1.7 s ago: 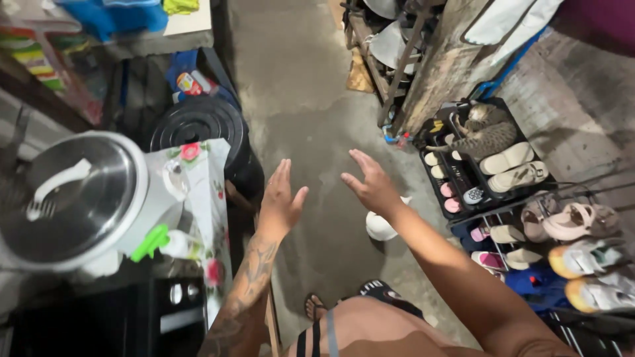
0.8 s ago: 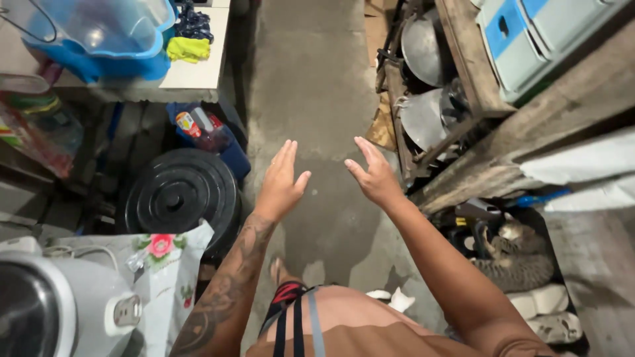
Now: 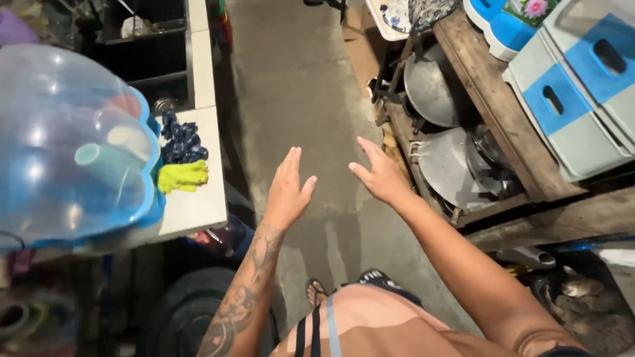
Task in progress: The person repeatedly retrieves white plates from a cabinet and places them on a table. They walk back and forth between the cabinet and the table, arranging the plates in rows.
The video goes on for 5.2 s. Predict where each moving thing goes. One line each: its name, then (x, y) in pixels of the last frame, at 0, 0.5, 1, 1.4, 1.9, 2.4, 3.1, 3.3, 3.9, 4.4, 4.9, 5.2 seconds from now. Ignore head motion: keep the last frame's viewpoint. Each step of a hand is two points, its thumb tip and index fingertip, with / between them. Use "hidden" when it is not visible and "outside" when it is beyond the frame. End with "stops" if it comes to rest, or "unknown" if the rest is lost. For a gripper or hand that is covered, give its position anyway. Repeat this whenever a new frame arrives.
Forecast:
white scalloped bowl: hidden hidden hidden hidden hidden hidden outside outside outside outside outside (527, 26)
translucent cabinet door with blue handle: (600, 35) (600, 35) (600, 35) (600, 35) outside outside outside stops
left hand: (313, 179)/(296, 149) (322, 88)/(309, 61) (379, 42)/(376, 15) (453, 21)/outside outside outside outside outside outside outside outside (522, 2)/(530, 8)
right hand: (353, 165)/(362, 136) (354, 78)/(362, 58) (412, 36)/(424, 22) (491, 32)/(513, 26) (564, 15)/(582, 15) (561, 37)/(569, 32) outside outside outside outside outside (538, 47)/(527, 61)

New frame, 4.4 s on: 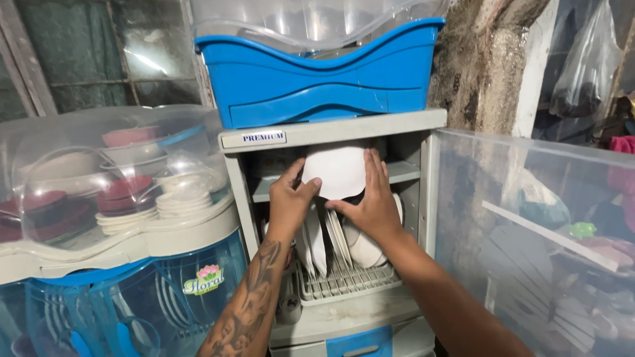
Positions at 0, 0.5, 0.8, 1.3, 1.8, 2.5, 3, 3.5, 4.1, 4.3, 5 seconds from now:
white scalloped bowl: (334, 173) (325, 289) outside outside outside outside outside outside outside outside outside
left hand: (318, 180)/(304, 160) (305, 318)/(289, 278) outside outside outside outside outside outside outside outside outside
right hand: (328, 207)/(370, 153) (364, 287)/(359, 259) outside outside outside unknown

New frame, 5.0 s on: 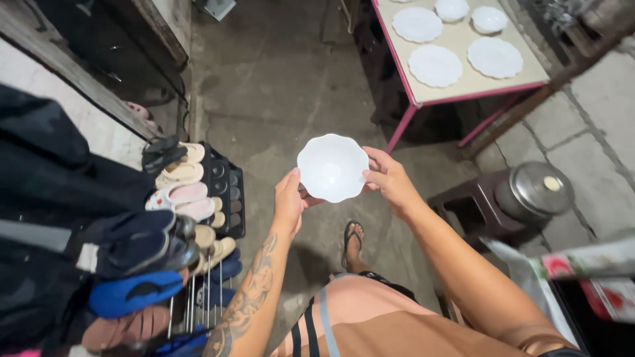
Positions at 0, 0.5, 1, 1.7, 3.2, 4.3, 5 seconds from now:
white scalloped bowl: (332, 168) (322, 73) (292, 14) outside outside outside outside
left hand: (294, 171)/(310, 167) (292, 76)/(303, 78) (265, 12)/(278, 19) outside outside outside outside
right hand: (366, 174)/(362, 151) (350, 69)/(346, 58) (314, 8)/(311, 1) outside outside outside outside

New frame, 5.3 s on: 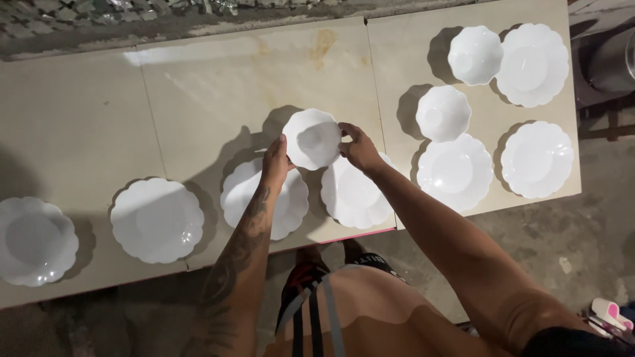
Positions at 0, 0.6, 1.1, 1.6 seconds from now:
left hand: (281, 137)/(288, 136) (279, 131)/(288, 133) (286, 131)/(290, 130) (312, 155)/(295, 134)
right hand: (343, 147)/(339, 127) (338, 142)/(338, 122) (341, 143)/(343, 121) (357, 157)/(368, 126)

